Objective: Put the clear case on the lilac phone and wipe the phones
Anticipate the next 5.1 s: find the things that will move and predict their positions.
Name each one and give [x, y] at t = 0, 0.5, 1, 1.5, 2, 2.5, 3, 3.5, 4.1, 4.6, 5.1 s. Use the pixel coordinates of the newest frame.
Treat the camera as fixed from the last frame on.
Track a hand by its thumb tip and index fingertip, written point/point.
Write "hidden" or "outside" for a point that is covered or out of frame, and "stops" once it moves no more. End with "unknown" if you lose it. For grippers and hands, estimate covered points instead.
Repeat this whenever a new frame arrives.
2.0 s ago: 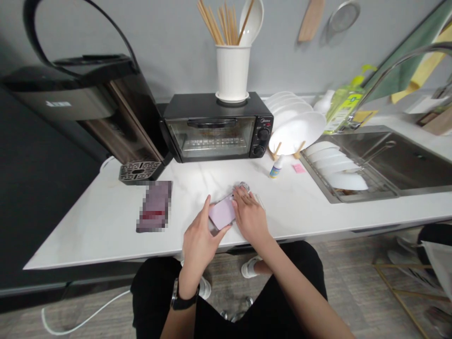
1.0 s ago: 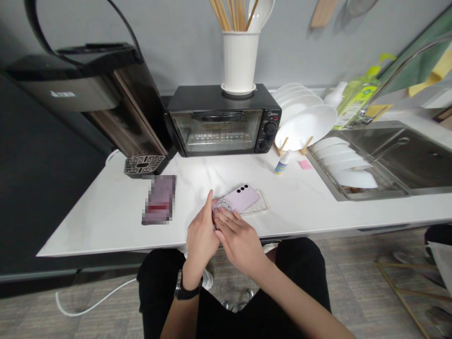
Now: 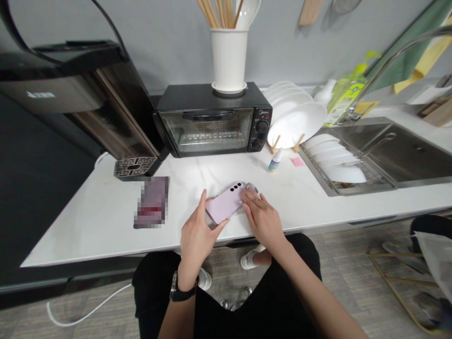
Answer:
gray patterned wiping cloth: [250, 191] [217, 204] [229, 188] [249, 189] [231, 204] [218, 198] [250, 188] [220, 204] [217, 200] [237, 185] [250, 191]
left hand: [226, 219]/[207, 194] [217, 222]/[208, 196] [223, 221]/[207, 195] [226, 221]/[209, 194] [222, 222]/[206, 195] [216, 223]/[206, 197] [225, 222]/[207, 195] [215, 220]/[206, 196] [213, 221]/[205, 197] [223, 221]/[206, 195] [226, 222]/[207, 195]
right hand: [248, 209]/[241, 195] [219, 235]/[211, 218] [226, 207]/[221, 192] [246, 212]/[243, 193] [228, 243]/[226, 213] [212, 228]/[211, 204] [235, 207]/[242, 185] [217, 236]/[209, 215] [212, 225]/[208, 204] [230, 205]/[225, 188] [242, 212]/[236, 194]

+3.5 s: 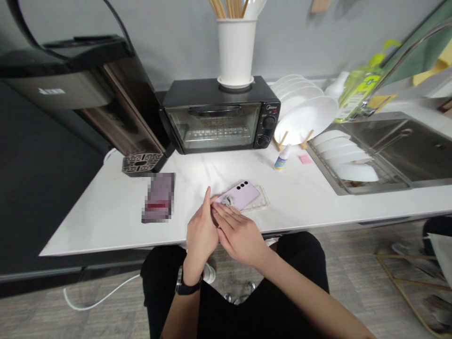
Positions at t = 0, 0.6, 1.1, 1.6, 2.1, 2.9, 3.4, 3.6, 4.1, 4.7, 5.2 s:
lilac phone: [237, 197] [239, 196] [227, 204] [232, 200] [236, 198] [236, 202] [242, 195] [246, 199] [236, 203] [236, 203] [238, 199]
gray patterned wiping cloth: [226, 201] [223, 196] [244, 182] [256, 188] [233, 201] [264, 191] [284, 192] [276, 198] [254, 191] [250, 191] [230, 210]
left hand: [221, 217]/[212, 192] [219, 217]/[211, 193] [229, 217]/[213, 192] [232, 218]/[214, 191] [226, 218]/[213, 192] [234, 220]/[218, 192] [234, 214]/[225, 199] [236, 217]/[233, 208] [229, 219]/[229, 213] stops
right hand: [223, 233]/[215, 211] [218, 222]/[214, 200] [236, 201]/[231, 185] [248, 209]/[242, 191] [232, 226]/[225, 205] [275, 200]/[264, 188] [298, 194]/[294, 181] [283, 202]/[278, 192] [268, 192]/[259, 182] [264, 195]/[252, 182] [243, 214]/[228, 203]

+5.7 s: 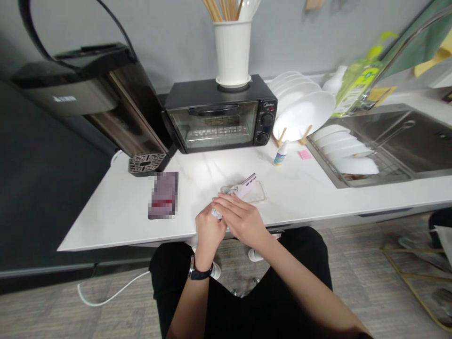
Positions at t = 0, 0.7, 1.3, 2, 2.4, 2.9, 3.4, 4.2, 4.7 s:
gray patterned wiping cloth: [218, 211] [218, 212] [234, 196] [235, 196] [247, 188] [223, 209] [229, 195] [225, 200] [247, 184]
right hand: [229, 218]/[214, 205] [227, 221]/[213, 208] [246, 200]/[234, 188] [247, 200]/[232, 188] [260, 189]/[247, 181] [236, 212]/[220, 203] [241, 202]/[228, 190] [236, 207]/[223, 193] [256, 187]/[246, 178]

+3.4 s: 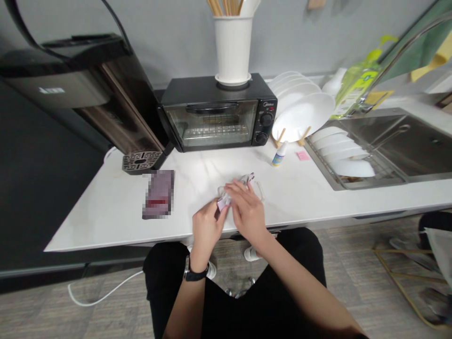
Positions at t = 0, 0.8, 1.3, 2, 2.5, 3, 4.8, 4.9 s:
lilac phone: [234, 194] [242, 189] [233, 197] [234, 196] [235, 194] [240, 189] [236, 178] [236, 178]
gray patterned wiping cloth: [226, 197] [222, 202] [244, 186] [246, 186] [238, 193] [214, 211] [212, 208] [217, 205]
left hand: [225, 212]/[224, 208] [224, 212]/[226, 209] [226, 212]/[227, 204] [227, 212]/[227, 205] [226, 212]/[226, 204] [222, 213]/[223, 210] [227, 199]/[230, 203] [227, 199]/[229, 202]
right hand: [238, 204]/[225, 191] [233, 209]/[220, 195] [253, 189]/[244, 179] [253, 190]/[243, 180] [248, 194]/[236, 186] [221, 213]/[209, 205] [225, 208]/[208, 201] [228, 204]/[212, 199]

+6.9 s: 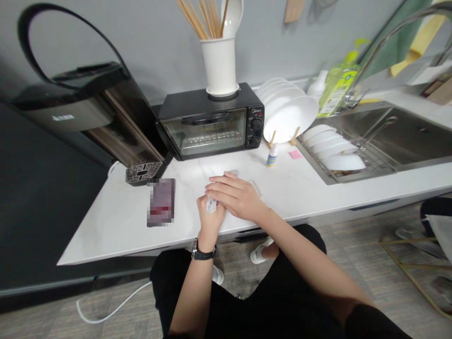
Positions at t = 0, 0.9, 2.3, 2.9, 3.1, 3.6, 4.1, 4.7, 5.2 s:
lilac phone: [231, 176] [230, 193] [219, 198] [221, 194] [229, 190] [217, 195] [225, 198] [233, 202] [240, 199]
gray patterned wiping cloth: [212, 204] [232, 183] [212, 198] [214, 193] [232, 175] [212, 194] [209, 195] [230, 195] [250, 189]
left hand: [222, 198]/[222, 204] [230, 197]/[229, 198] [224, 197]/[225, 203] [226, 196]/[226, 202] [230, 196]/[229, 197] [226, 195]/[227, 202] [225, 196]/[226, 202] [237, 203]/[237, 200] [236, 207]/[236, 200]
right hand: [221, 199]/[209, 195] [240, 182]/[231, 174] [219, 194]/[214, 188] [223, 189]/[217, 184] [237, 181]/[229, 175] [222, 190]/[219, 187] [219, 194]/[215, 187] [238, 189]/[233, 185] [258, 194]/[251, 185]

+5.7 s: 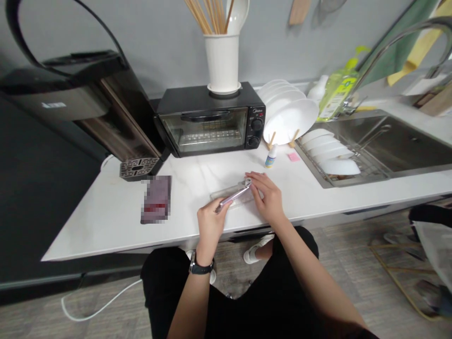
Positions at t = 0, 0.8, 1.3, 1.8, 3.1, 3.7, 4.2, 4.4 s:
gray patterned wiping cloth: [247, 183] [242, 189] [242, 193] [212, 207] [230, 191] [243, 185] [206, 206] [216, 202]
right hand: [255, 191]/[246, 181] [249, 194]/[242, 184] [252, 196]/[242, 188] [226, 215]/[214, 204] [239, 203]/[231, 191] [254, 192]/[244, 186] [219, 215]/[207, 203] [236, 208]/[224, 200]

